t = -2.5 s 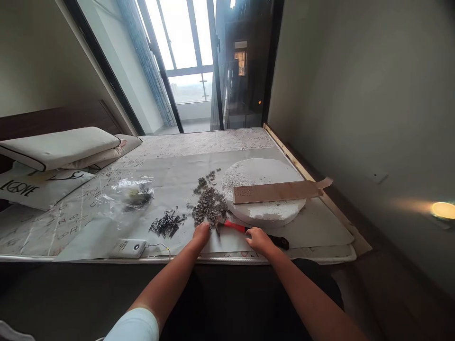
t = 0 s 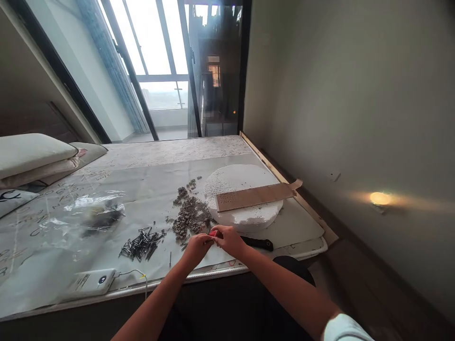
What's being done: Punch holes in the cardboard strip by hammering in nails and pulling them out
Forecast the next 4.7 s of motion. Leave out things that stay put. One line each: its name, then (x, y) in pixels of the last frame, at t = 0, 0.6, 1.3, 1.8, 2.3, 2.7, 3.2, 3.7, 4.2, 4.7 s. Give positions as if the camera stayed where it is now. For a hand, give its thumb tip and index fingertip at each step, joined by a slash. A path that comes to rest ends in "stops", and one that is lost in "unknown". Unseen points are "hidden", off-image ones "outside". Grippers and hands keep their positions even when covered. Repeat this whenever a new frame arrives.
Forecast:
claw hammer with red and black handle: (240, 240) (233, 239) (238, 245) (246, 208) (244, 210) (243, 215) (243, 217) (238, 223) (244, 215) (239, 221)
small metal nail: (213, 238) (208, 209) (206, 198) (218, 202) (217, 201) (218, 203) stops
left hand: (215, 242)/(218, 243) (209, 209)/(209, 209) (206, 198)/(207, 201) (218, 201)/(219, 203) (219, 201)/(219, 204) (219, 202)/(220, 205) (219, 203)/(219, 207) stops
right hand: (214, 238)/(211, 232) (248, 246)/(244, 237) (252, 266)/(245, 266) (241, 221)/(244, 225) (241, 223)/(244, 226) (241, 228)/(244, 231) (240, 232)/(241, 235) (238, 238)/(241, 239) stops

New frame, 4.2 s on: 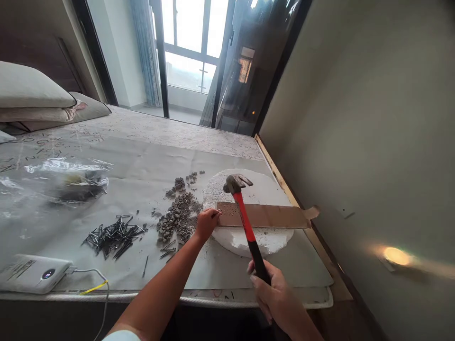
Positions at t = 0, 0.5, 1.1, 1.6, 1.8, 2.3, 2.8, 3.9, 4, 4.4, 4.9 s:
claw hammer with red and black handle: (252, 242) (243, 247) (241, 247) (243, 246) (245, 252) (244, 254) (250, 252) (256, 244) (256, 244) (256, 244) (244, 245)
small metal nail: hidden hidden hidden hidden hidden hidden (173, 247) (223, 209) (223, 210) (222, 211) (222, 214)
left hand: (220, 214)/(220, 219) (219, 215)/(219, 220) (209, 215)/(210, 213) (191, 215)/(193, 211) (171, 225)/(174, 225) (163, 247)/(166, 248) (171, 245)/(174, 246) (225, 209)/(224, 211) (224, 210)/(225, 212) (224, 210)/(224, 213) (223, 213)/(223, 217)
right hand: (247, 276)/(247, 275) (244, 278)/(244, 277) (243, 281)/(242, 280) (245, 281)/(244, 276) (247, 283)/(246, 279) (244, 283)/(243, 278) (250, 281)/(248, 275) (258, 274)/(256, 270) (258, 273)/(257, 271) (258, 275)/(257, 273) (249, 279)/(248, 278)

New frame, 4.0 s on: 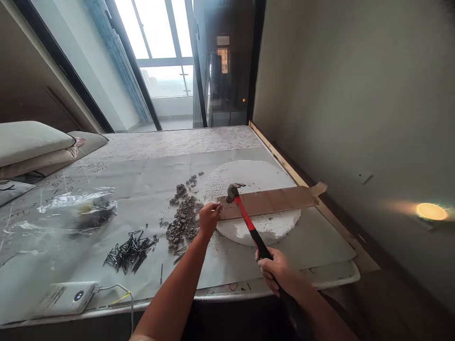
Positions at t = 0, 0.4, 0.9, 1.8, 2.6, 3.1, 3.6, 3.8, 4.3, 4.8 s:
claw hammer with red and black handle: (254, 233) (253, 233) (241, 238) (245, 236) (242, 240) (241, 244) (244, 242) (245, 242) (253, 236) (259, 230)
small metal nail: hidden hidden hidden hidden hidden hidden hidden (181, 256) (210, 209) (220, 204)
left hand: (222, 205)/(223, 208) (222, 206)/(223, 209) (221, 209)/(223, 213) (222, 212)/(224, 214) (216, 215)/(215, 208) (183, 217)/(186, 213) (179, 260)/(182, 262) (180, 255)/(181, 257) (212, 211)/(213, 212) (223, 202)/(224, 205)
right hand: (259, 263)/(258, 260) (258, 264)/(258, 262) (248, 270)/(249, 269) (249, 272)/(249, 271) (249, 274)/(250, 272) (248, 276)/(249, 273) (249, 272)/(248, 266) (249, 271)/(248, 265) (257, 269)/(257, 263) (265, 263)/(264, 259)

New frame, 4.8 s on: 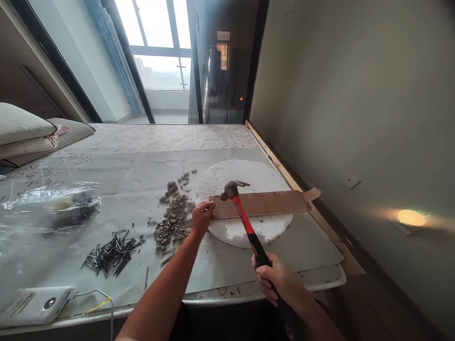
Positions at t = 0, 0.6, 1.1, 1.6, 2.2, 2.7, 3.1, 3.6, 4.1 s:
claw hammer with red and black handle: (252, 236) (247, 239) (245, 239) (244, 238) (238, 241) (240, 241) (241, 240) (235, 249) (242, 242)
small metal nail: hidden hidden hidden hidden hidden hidden hidden (166, 261) (184, 223)
left hand: (215, 204)/(217, 207) (216, 206)/(217, 210) (213, 210)/(216, 214) (214, 210)/(217, 214) (214, 212)/(217, 217) (204, 214)/(207, 212) (175, 219)/(180, 216) (162, 262)/(166, 263) (185, 224)/(186, 221)

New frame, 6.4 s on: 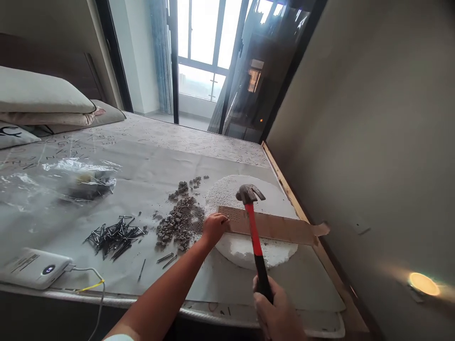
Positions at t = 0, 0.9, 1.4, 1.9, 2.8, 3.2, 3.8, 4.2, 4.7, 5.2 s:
claw hammer with red and black handle: (258, 255) (250, 258) (247, 260) (245, 266) (258, 255) (267, 252) (264, 252) (263, 254) (257, 255) (250, 256)
small metal nail: hidden hidden hidden hidden (208, 221) (232, 216) (232, 217) (232, 217) (231, 218) (230, 222)
left hand: (228, 222)/(229, 225) (221, 224)/(225, 220) (208, 218)/(212, 213) (167, 254)/(169, 255) (209, 221)/(207, 220) (233, 217)/(233, 218) (233, 215)/(233, 217) (233, 217)/(232, 220) (231, 219)/(231, 222) (222, 218)/(225, 217)
right hand: (249, 293)/(250, 294) (248, 295)/(248, 294) (246, 299)/(247, 297) (242, 301)/(243, 296) (256, 290)/(255, 283) (266, 288)/(264, 281) (266, 293)/(263, 287) (265, 294)/(263, 291) (255, 294)/(256, 295) (252, 294)/(253, 293)

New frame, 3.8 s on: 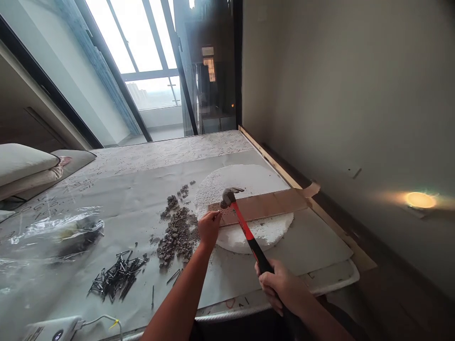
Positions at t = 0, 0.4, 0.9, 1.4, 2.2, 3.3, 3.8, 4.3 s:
claw hammer with red and black handle: (252, 241) (251, 243) (247, 246) (242, 249) (243, 259) (261, 236) (257, 237) (256, 237)
small metal nail: (153, 297) (153, 297) (153, 297) (153, 297) (155, 308) (216, 212) (221, 212) (223, 213)
left hand: (221, 213)/(222, 214) (221, 215)/(223, 218) (220, 218)/(223, 220) (210, 221)/(214, 218) (162, 301)/(156, 299) (218, 214)/(220, 216) (222, 211)/(224, 214) (223, 213)/(226, 215)
right hand: (261, 280)/(259, 275) (260, 282)/(259, 279) (253, 285)/(254, 285) (251, 285)/(253, 283) (246, 293)/(248, 287) (267, 271)/(266, 264) (266, 275)/(264, 270) (264, 275)/(262, 271)

